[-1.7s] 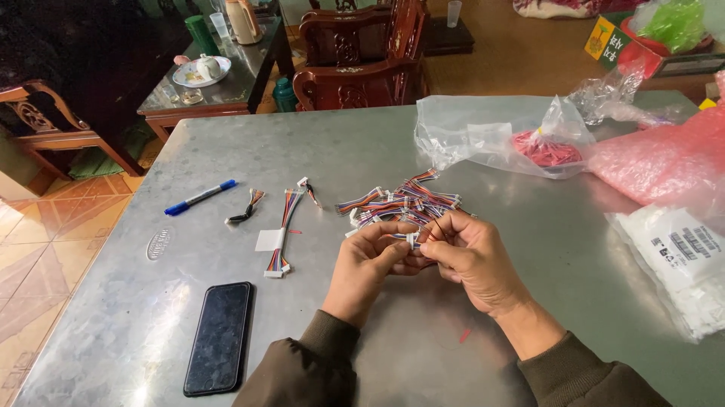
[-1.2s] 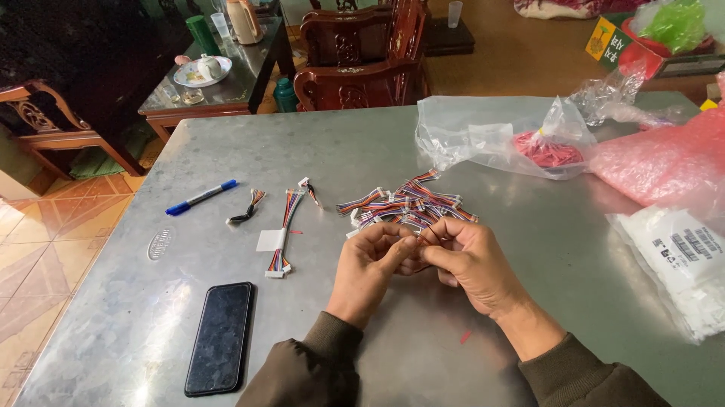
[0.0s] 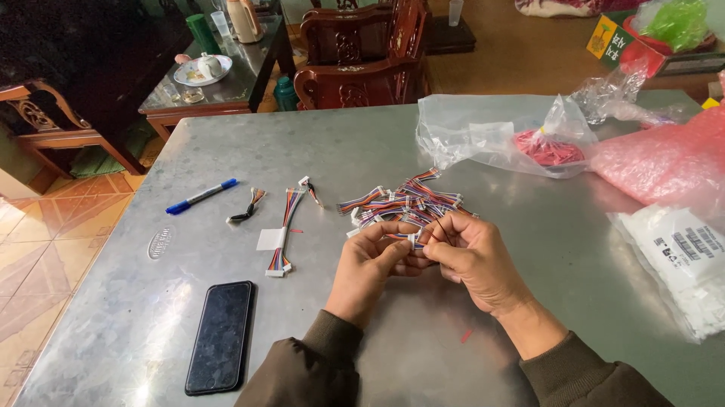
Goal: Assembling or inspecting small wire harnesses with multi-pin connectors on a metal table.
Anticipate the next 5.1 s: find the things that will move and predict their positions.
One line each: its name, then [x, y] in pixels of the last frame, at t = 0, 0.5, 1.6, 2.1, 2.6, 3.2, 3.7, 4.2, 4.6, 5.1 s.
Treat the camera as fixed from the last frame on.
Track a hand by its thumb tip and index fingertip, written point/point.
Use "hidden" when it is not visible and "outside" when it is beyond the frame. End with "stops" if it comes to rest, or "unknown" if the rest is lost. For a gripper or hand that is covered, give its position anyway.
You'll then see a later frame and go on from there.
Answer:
multicolored wire harness: [434, 237] [431, 240] [434, 239] [432, 240] [432, 242] [435, 242] [432, 241] [433, 247] stops

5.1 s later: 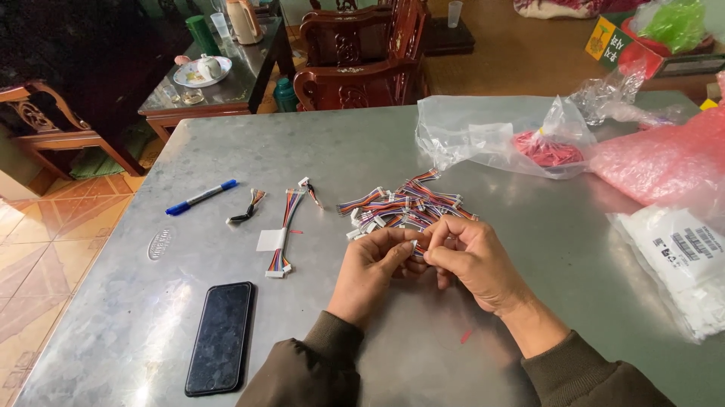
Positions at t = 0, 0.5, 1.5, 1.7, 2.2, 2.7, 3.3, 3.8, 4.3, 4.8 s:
multicolored wire harness: [433, 253] [445, 261] [514, 224] [520, 235] stops
multicolored wire harness: hidden hidden [432, 258] [432, 258] [456, 245] [446, 225] [430, 229] [433, 232] [460, 234] [457, 226]
left hand: [411, 245]/[419, 236] [406, 244]/[416, 234] [370, 242]/[366, 233] [375, 244]/[380, 235] [379, 250]/[393, 252] [420, 255]/[411, 242] [417, 247]/[424, 249] [413, 242]/[420, 249] [392, 265]/[385, 256] [388, 264]/[387, 256]
right hand: [426, 258]/[431, 259] [421, 252]/[426, 253] [506, 224]/[511, 220] [476, 224]/[480, 212] [450, 252]/[448, 248] [417, 235]/[424, 242] [411, 231]/[422, 249] [427, 219]/[428, 228] [445, 216]/[443, 221] [437, 227]/[438, 229]

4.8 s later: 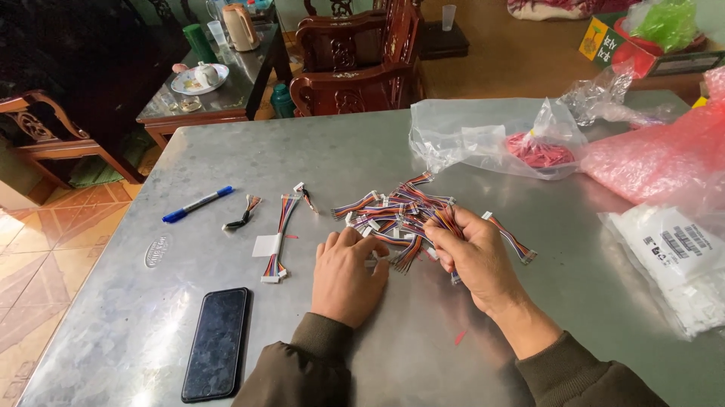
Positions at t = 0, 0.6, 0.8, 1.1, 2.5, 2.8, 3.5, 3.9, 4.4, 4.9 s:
multicolored wire harness: [447, 228] [428, 233] stops
left hand: [381, 267]/[380, 260] [400, 245]/[403, 239] [405, 247]/[400, 233] [394, 238]/[396, 226] [399, 241]/[405, 233] [405, 247]/[407, 231] [404, 252]/[408, 228] [404, 252]/[411, 230] [406, 244]/[409, 235] [406, 251]/[409, 231]
right hand: [428, 230]/[429, 232] [412, 243]/[418, 247] [413, 243]/[418, 245] [415, 240]/[417, 243] [413, 247]/[414, 244] [415, 245]/[418, 242] [416, 250]/[421, 247] [412, 250]/[418, 248] [409, 253]/[413, 247] [414, 249]/[421, 245]

